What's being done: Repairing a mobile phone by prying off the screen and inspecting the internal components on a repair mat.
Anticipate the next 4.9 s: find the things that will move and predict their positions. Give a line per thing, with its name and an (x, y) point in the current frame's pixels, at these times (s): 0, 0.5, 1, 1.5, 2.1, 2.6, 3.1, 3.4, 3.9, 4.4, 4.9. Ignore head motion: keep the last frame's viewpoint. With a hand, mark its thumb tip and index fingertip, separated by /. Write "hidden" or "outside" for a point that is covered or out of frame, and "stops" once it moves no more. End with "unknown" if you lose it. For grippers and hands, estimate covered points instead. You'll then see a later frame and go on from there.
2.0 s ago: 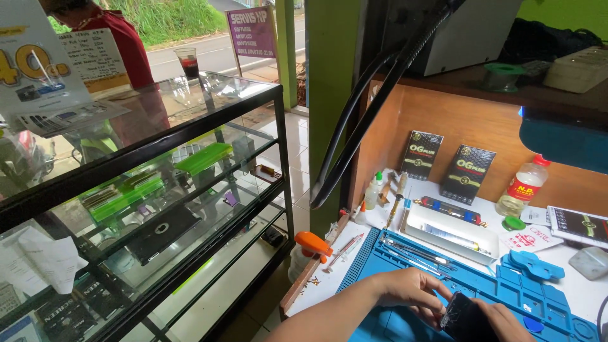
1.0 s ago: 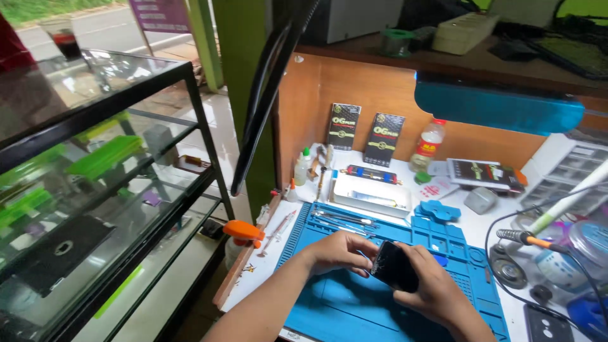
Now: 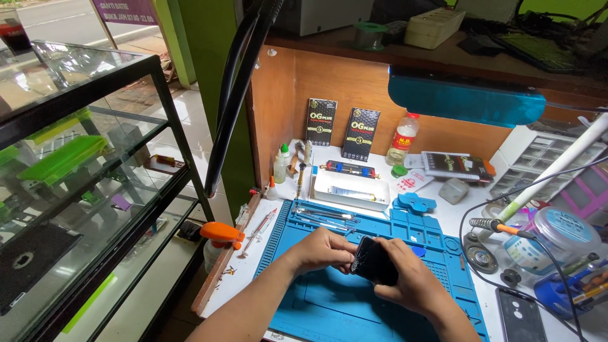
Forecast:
black smartphone with cracked screen: (376, 262) (375, 265) (372, 270) (371, 271) (375, 276) (381, 278) (381, 275) (384, 271) (384, 244) (400, 251) (400, 254)
left hand: (353, 260)/(364, 252) (352, 257)/(357, 259) (349, 255)/(362, 244) (350, 253)/(361, 251) (346, 260)/(349, 268) (348, 275)/(346, 282) (342, 279)/(339, 288) (343, 281)/(330, 284) (351, 264)/(367, 256) (365, 278)/(374, 279) (369, 277)/(384, 270)
right hand: (380, 289)/(373, 241) (381, 289)/(373, 242) (378, 295)/(370, 245) (377, 295)/(368, 248) (383, 294)/(366, 254) (380, 281)/(362, 262) (388, 274)/(357, 263) (378, 273)/(357, 266) (397, 262)/(419, 215) (414, 238)/(402, 234) (413, 240)/(403, 240)

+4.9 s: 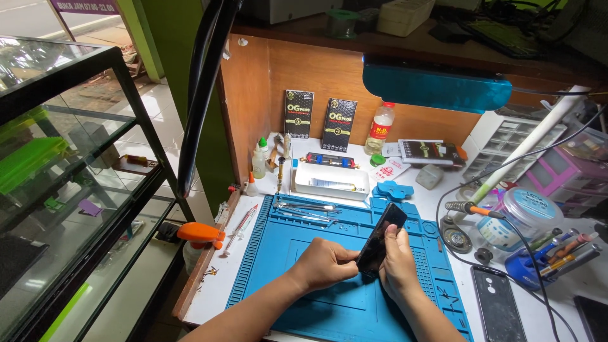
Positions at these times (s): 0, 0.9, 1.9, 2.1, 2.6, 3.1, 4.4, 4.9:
black smartphone with cracked screen: (381, 240) (373, 244) (363, 253) (362, 252) (361, 257) (360, 262) (368, 267) (368, 262)
left hand: (352, 265)/(366, 257) (350, 260)/(356, 263) (345, 242)/(341, 257) (345, 240)/(346, 252) (341, 236)/(345, 246) (337, 232)/(344, 230) (338, 245)/(346, 243) (342, 235)/(348, 229)
right hand: (393, 226)/(383, 226) (378, 229)/(374, 224) (368, 236)/(362, 230) (367, 237)/(361, 231) (365, 241)/(359, 234) (362, 246)/(355, 235) (368, 256)/(361, 241) (367, 251)/(361, 235)

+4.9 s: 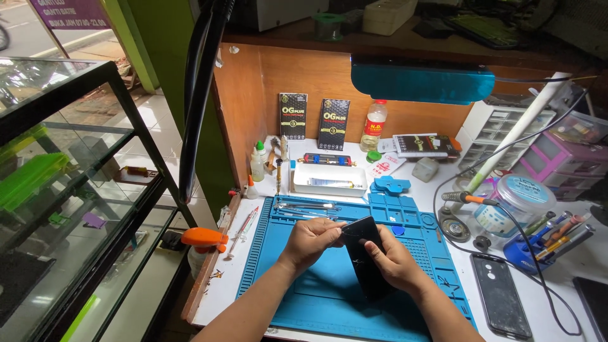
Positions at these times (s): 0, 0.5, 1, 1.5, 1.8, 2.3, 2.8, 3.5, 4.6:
black smartphone with cracked screen: (369, 256) (376, 249) (379, 232) (381, 233) (387, 238) (392, 239) (382, 244) (336, 231) (336, 238)
left hand: (341, 231)/(347, 226) (335, 220)/(347, 218) (363, 259)/(368, 233) (358, 249)/(364, 241) (344, 236)/(335, 261) (324, 220)/(324, 254) (335, 225)/(341, 250) (332, 230)/(353, 223) (331, 216)/(360, 230)
right hand: (367, 245)/(360, 231) (377, 229)/(365, 220) (392, 218)/(380, 217) (393, 218)/(381, 211) (396, 217)/(382, 225) (400, 217)/(383, 225) (387, 220)/(379, 234) (392, 221)/(397, 214) (393, 231)/(402, 217)

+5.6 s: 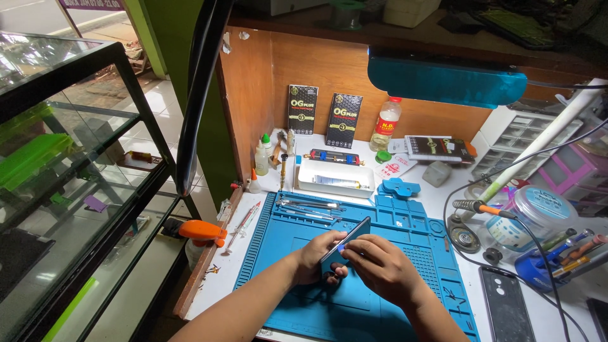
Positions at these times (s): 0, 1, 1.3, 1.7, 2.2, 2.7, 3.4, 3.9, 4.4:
small blue plastic pry pick: (342, 249) (362, 230) (369, 222) (362, 234) (335, 254) hidden hidden hidden hidden
left hand: (346, 230)/(348, 253) (348, 247)/(353, 264) (348, 247)/(351, 261) (347, 229)/(356, 264) (348, 227)/(355, 255) (349, 231)/(357, 249) (348, 241)/(353, 261) (348, 240)/(355, 264) (349, 225)/(355, 260)
right hand: (349, 258)/(342, 250) (370, 236)/(362, 232) (378, 229)/(373, 222) (363, 241)/(365, 236) (347, 258)/(337, 255) (360, 241)/(352, 238) (373, 229)/(366, 223) (383, 223)/(371, 220) (384, 227)/(377, 218)

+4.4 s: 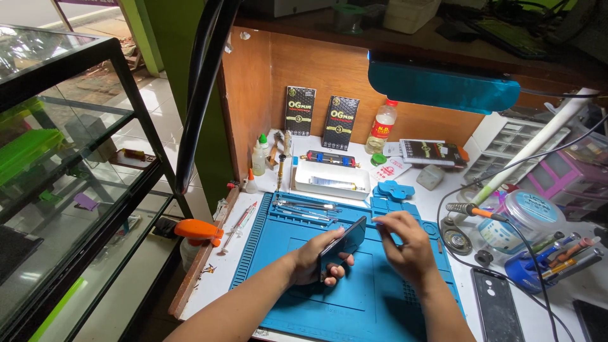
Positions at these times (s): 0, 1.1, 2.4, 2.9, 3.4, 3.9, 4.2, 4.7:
small blue plastic pry pick: hidden hidden hidden (369, 227) (355, 233) (353, 231) (360, 231) hidden
left hand: (345, 227)/(351, 261) (348, 229)/(341, 256) (355, 238)/(345, 257) (346, 234)/(354, 266) (347, 248)/(356, 272) (347, 254)/(348, 267) (347, 253)/(349, 268) (348, 238)/(360, 258)
right hand: (380, 229)/(374, 220) (335, 264)/(329, 257) (342, 264)/(327, 265) (374, 234)/(368, 225) (364, 239)/(356, 235) (366, 231)/(355, 230) (369, 234)/(362, 229) (371, 235)/(364, 227)

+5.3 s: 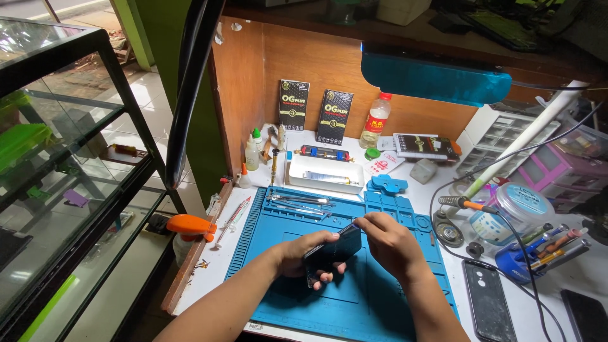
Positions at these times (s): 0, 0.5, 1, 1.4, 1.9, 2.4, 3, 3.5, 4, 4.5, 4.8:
black smartphone with cracked screen: (333, 252) (335, 255) (332, 252) (332, 251) (335, 251) (335, 255) (337, 258) (339, 246) (357, 245) stops
small blue plastic pry pick: hidden hidden (359, 224) (356, 226) (353, 228) (349, 230) (343, 228) (332, 225) hidden hidden hidden
left hand: (340, 236)/(347, 262) (344, 242)/(341, 271) (337, 238)/(349, 259) (340, 236)/(345, 264) (340, 240)/(350, 247) (343, 242)/(353, 232) (345, 233)/(340, 233) (329, 216)/(329, 227) (340, 229)/(342, 209) (336, 230)/(345, 213) (334, 228)/(346, 216)
right hand: (369, 224)/(358, 222) (369, 233)/(360, 228) (368, 227)/(360, 222) (376, 228)/(359, 221) (379, 217)/(371, 213) (349, 238)/(354, 227) (348, 236)/(344, 221) (355, 224)/(354, 217) (364, 218)/(359, 204) (361, 222)/(358, 200) (361, 222)/(358, 201)

